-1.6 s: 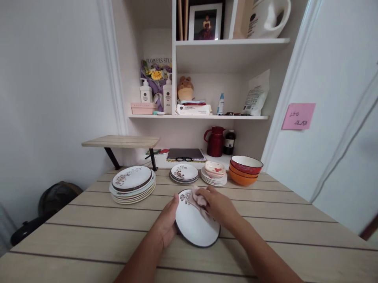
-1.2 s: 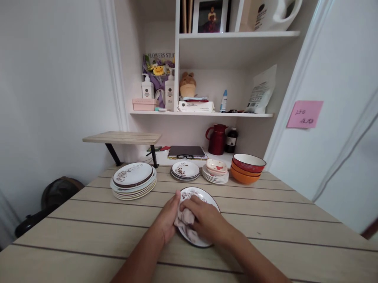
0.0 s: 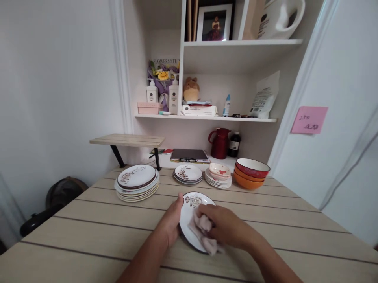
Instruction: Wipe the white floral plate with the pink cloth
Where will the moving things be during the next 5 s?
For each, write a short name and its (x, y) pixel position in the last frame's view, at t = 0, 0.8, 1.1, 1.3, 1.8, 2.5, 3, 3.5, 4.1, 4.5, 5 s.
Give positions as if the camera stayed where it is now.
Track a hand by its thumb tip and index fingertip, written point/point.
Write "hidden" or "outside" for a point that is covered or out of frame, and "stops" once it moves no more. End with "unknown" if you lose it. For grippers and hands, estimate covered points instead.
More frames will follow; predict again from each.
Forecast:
pink cloth: (204, 230) (191, 219) (211, 209) (209, 235) (210, 213) (209, 213) (194, 207) (197, 215) (213, 228) (200, 201) (214, 232)
right hand: (211, 233)/(200, 222) (197, 221)/(188, 209) (217, 209)/(211, 200) (215, 235)/(206, 225) (216, 215)/(209, 205) (216, 214)/(210, 205) (197, 208)/(190, 194) (202, 219)/(196, 209) (218, 224)/(208, 216) (204, 204)/(196, 197) (226, 232)/(210, 229)

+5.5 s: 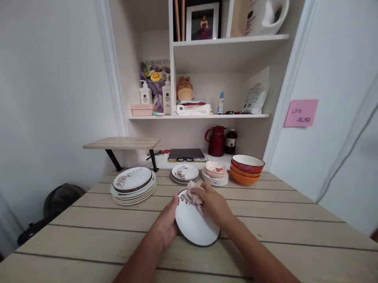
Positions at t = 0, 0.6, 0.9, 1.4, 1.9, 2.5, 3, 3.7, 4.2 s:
white floral plate: (197, 219) (197, 217) (197, 216) (198, 219) (197, 217) (194, 215) (194, 217) (193, 212) (193, 214)
pink cloth: (194, 197) (186, 220) (184, 211) (186, 234) (199, 202) (183, 216) (205, 232) (196, 206) (196, 214)
right hand: (202, 201)/(192, 194) (198, 222)/(178, 211) (189, 222)/(178, 199) (197, 238)/(177, 226) (207, 205)/(195, 196) (192, 218)/(177, 207) (215, 234)/(199, 227) (207, 210)/(192, 200) (206, 217)/(190, 205)

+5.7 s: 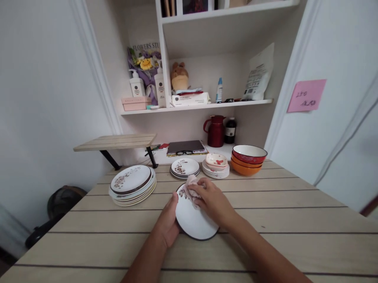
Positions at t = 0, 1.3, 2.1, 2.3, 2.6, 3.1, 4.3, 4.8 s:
pink cloth: (193, 188) (194, 196) (190, 203) (191, 203) (191, 203) (189, 199) (195, 191) (190, 191)
right hand: (198, 201)/(189, 189) (200, 204)/(186, 197) (198, 212)/(182, 207) (199, 213)/(184, 212) (201, 212)/(188, 213) (199, 205)/(185, 194) (199, 197)/(189, 188) (196, 199)/(184, 192)

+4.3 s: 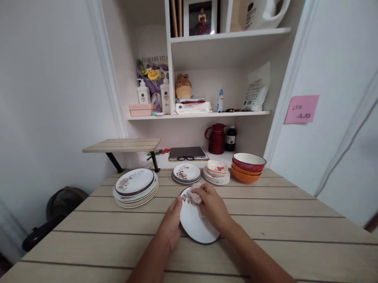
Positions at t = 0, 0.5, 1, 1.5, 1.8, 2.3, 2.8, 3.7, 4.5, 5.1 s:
white floral plate: (200, 215) (197, 215) (197, 214) (198, 214) (198, 215) (201, 219) (204, 225) (183, 204) (200, 202) (199, 204)
pink cloth: (197, 195) (192, 195) (212, 235) (201, 197) (210, 235) (208, 201) (194, 196) (205, 202) (224, 204) (224, 201)
left hand: (183, 196)/(190, 195) (176, 196)/(189, 196) (180, 196)/(190, 197) (178, 196)/(190, 197) (178, 196)/(192, 198) (182, 197)/(193, 197) (188, 201)/(192, 195) (173, 198)/(172, 193) (179, 197)/(171, 184) (196, 221)/(208, 207)
right hand: (200, 201)/(191, 192) (197, 203)/(186, 196) (216, 236)/(202, 233) (208, 206)/(197, 196) (214, 237)/(201, 232) (212, 203)/(204, 195) (200, 203)/(188, 189) (203, 207)/(201, 187) (215, 199)/(214, 191) (214, 195)/(213, 191)

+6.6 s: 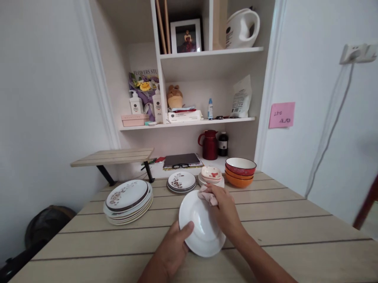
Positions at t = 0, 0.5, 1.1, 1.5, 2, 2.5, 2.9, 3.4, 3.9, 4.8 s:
white floral plate: (202, 223) (204, 227) (198, 223) (186, 215) (185, 219) (193, 220) (200, 230) (185, 208) (190, 206) (198, 202)
pink cloth: (208, 196) (204, 196) (197, 205) (199, 213) (184, 232) (205, 202) (189, 210) (205, 205) (214, 219) (221, 226)
left hand: (194, 223)/(197, 214) (194, 225)/(196, 215) (189, 218)/(190, 209) (178, 210)/(185, 206) (169, 209)/(184, 206) (180, 212)/(189, 207) (189, 218)/(195, 214) (178, 210)/(182, 201) (193, 224)/(195, 209) (184, 213)/(166, 193)
right hand: (212, 202)/(204, 194) (210, 203)/(199, 198) (204, 214)/(188, 202) (205, 217)/(194, 212) (190, 237)/(177, 241) (209, 207)/(198, 197) (196, 215)/(180, 208) (207, 212)/(201, 203) (209, 190)/(201, 200) (210, 204)/(206, 196)

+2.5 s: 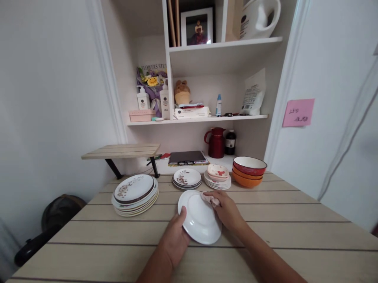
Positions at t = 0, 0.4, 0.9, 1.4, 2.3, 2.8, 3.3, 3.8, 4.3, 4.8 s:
white floral plate: (200, 217) (206, 227) (191, 204) (196, 203) (204, 199) (202, 215) (202, 221) (199, 218) stops
pink cloth: (211, 200) (196, 206) (211, 202) (221, 217) (227, 224) (232, 228) (224, 195) (200, 212) (202, 229) (197, 230)
left hand: (187, 208)/(195, 203) (195, 214)/(201, 211) (185, 206)/(188, 197) (199, 221)/(202, 206) (190, 210)/(172, 189) (187, 207)/(189, 198) (191, 210)/(195, 204) (190, 208)/(194, 202) (191, 208)/(196, 204) (186, 204)/(201, 206)
right hand: (215, 204)/(204, 194) (203, 212)/(186, 204) (213, 209)/(207, 200) (216, 188)/(208, 197) (216, 202)/(212, 193) (214, 209)/(208, 197) (216, 195)/(219, 193) (203, 208)/(198, 196) (208, 223)/(195, 213) (212, 238)/(188, 225)

